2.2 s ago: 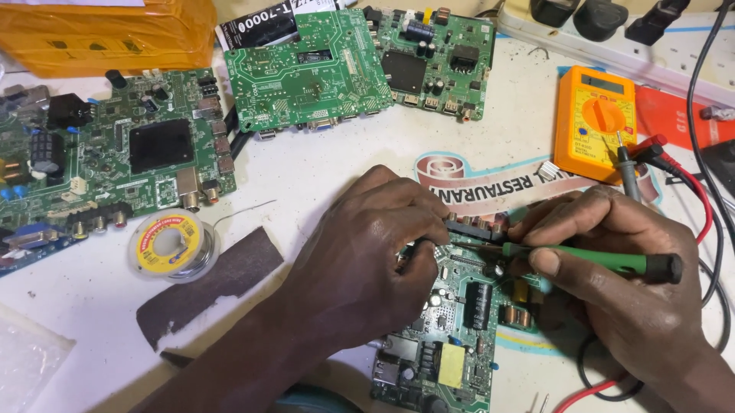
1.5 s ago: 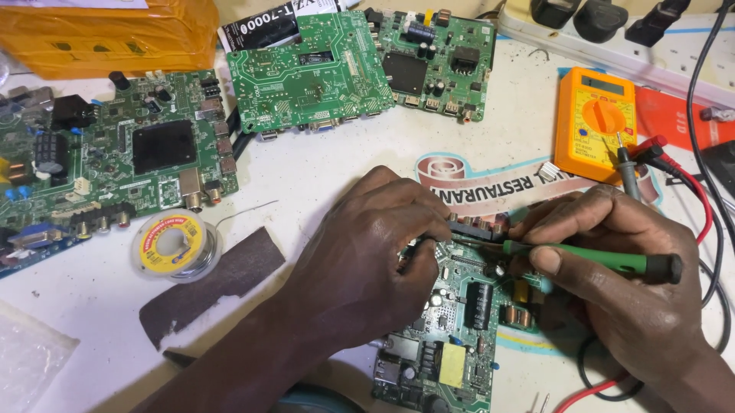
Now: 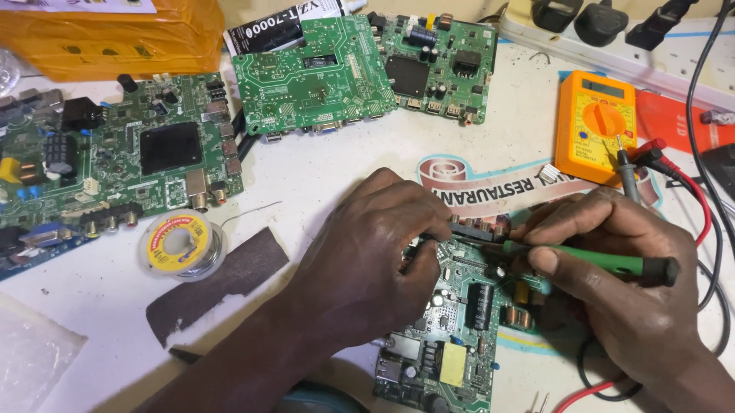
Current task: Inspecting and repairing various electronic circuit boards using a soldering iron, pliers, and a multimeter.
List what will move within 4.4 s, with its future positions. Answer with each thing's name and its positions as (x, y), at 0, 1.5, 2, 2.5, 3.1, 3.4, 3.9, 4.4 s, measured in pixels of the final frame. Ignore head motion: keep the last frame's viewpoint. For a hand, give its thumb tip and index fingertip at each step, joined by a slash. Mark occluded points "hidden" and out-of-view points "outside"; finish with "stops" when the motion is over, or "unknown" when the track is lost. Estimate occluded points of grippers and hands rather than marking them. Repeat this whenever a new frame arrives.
green circuit board with yellow transformer: (455, 321) (454, 347) stops
green-handled screwdriver: (583, 259) outside stops
dark sandpaper strip: (218, 287) (218, 287) (284, 246) (355, 202) (399, 194) (404, 193) stops
soldering iron with clear glowing handle: hidden hidden outside outside (653, 240) (663, 238) (572, 272) (569, 280)
left hand: (424, 246)/(445, 239) (397, 225)/(419, 205) (208, 333)/(254, 303) (333, 254)/(351, 229) (355, 234)/(389, 226) (348, 238)/(392, 220) (342, 242)/(405, 223) (347, 240)/(395, 224)

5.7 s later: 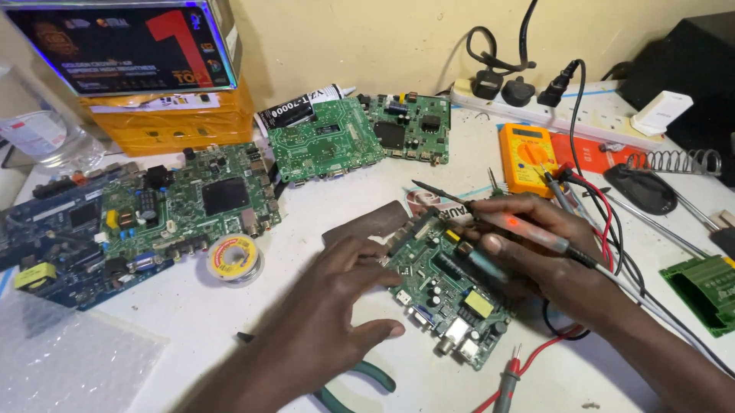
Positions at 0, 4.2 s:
green circuit board with yellow transformer: (450, 287) (433, 262)
left hand: (400, 333)/(403, 281) (397, 298)/(370, 274)

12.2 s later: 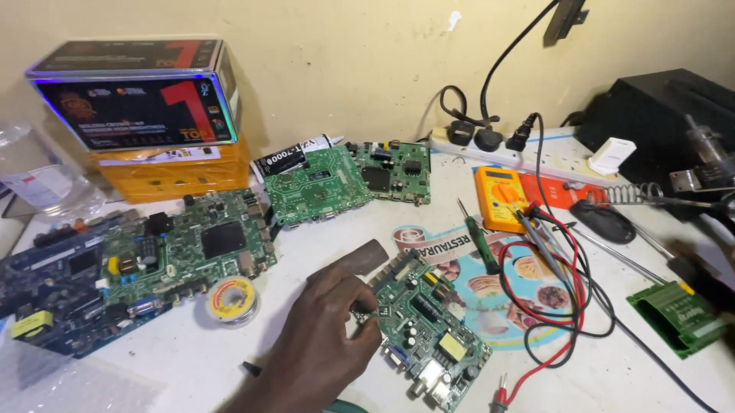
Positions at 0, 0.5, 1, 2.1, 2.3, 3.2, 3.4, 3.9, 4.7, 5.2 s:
green circuit board with yellow transformer: (421, 330) (416, 336) (413, 328) (281, 209) (263, 198) (276, 208) (276, 204) (343, 259) (385, 307) (386, 311)
green-handled screwdriver: (479, 241) (479, 241) (479, 241) (479, 241) (479, 241) (479, 241) (479, 241) (479, 241) (488, 247) (559, 178)
dark sandpaper strip: (354, 262) (354, 262) (354, 262) (354, 262) (348, 265) (363, 269) (419, 217) (553, 159) (419, 259) (419, 259)
left hand: (370, 322)/(372, 315) (367, 292)/(375, 292) (384, 293)/(376, 266) (232, 171)/(214, 162) (209, 163)/(191, 155) (232, 172)/(213, 165) (229, 164)/(211, 159) (311, 223)/(299, 209) (357, 259)/(354, 250) (361, 263)/(356, 260)

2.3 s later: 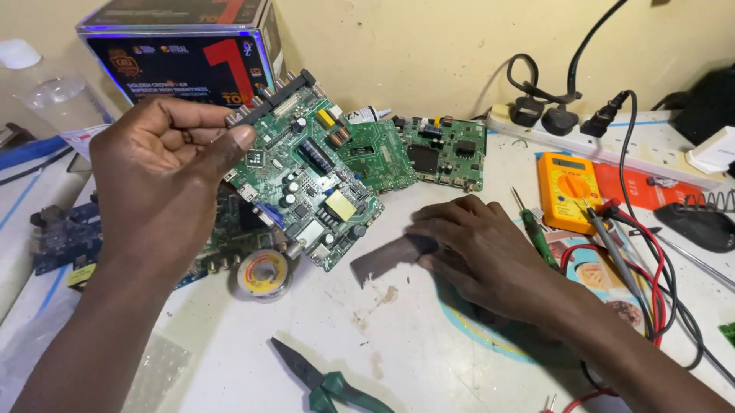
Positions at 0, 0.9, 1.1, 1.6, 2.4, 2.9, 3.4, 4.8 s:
green circuit board with yellow transformer: (303, 172) (316, 185) (316, 180) (383, 246) (425, 301) (425, 306) (425, 303) (340, 160)
green-handled screwdriver: (535, 233) (535, 233) (535, 233) (535, 233) (565, 252) (674, 172) outside (523, 262)
dark sandpaper strip: (390, 256) (404, 259) (474, 207) (655, 148) (465, 251) stops
orange digital multimeter: (570, 192) (570, 192) (570, 192) (570, 192) (570, 192) (581, 190) (662, 170) (606, 200)
left hand: (249, 130)/(230, 120) (272, 141)/(253, 132) (268, 132)/(250, 125) (352, 203)/(340, 186) (399, 247)/(396, 236) (402, 252)/(396, 247) (402, 251)/(398, 249) (276, 147)/(263, 144)
right hand: (423, 260)/(410, 227) (425, 289)/(409, 259) (488, 236)/(484, 206) (662, 182)/(679, 151) (567, 270)/(546, 243) (613, 184)/(635, 208) (668, 201)/outside (524, 266)/(534, 270)

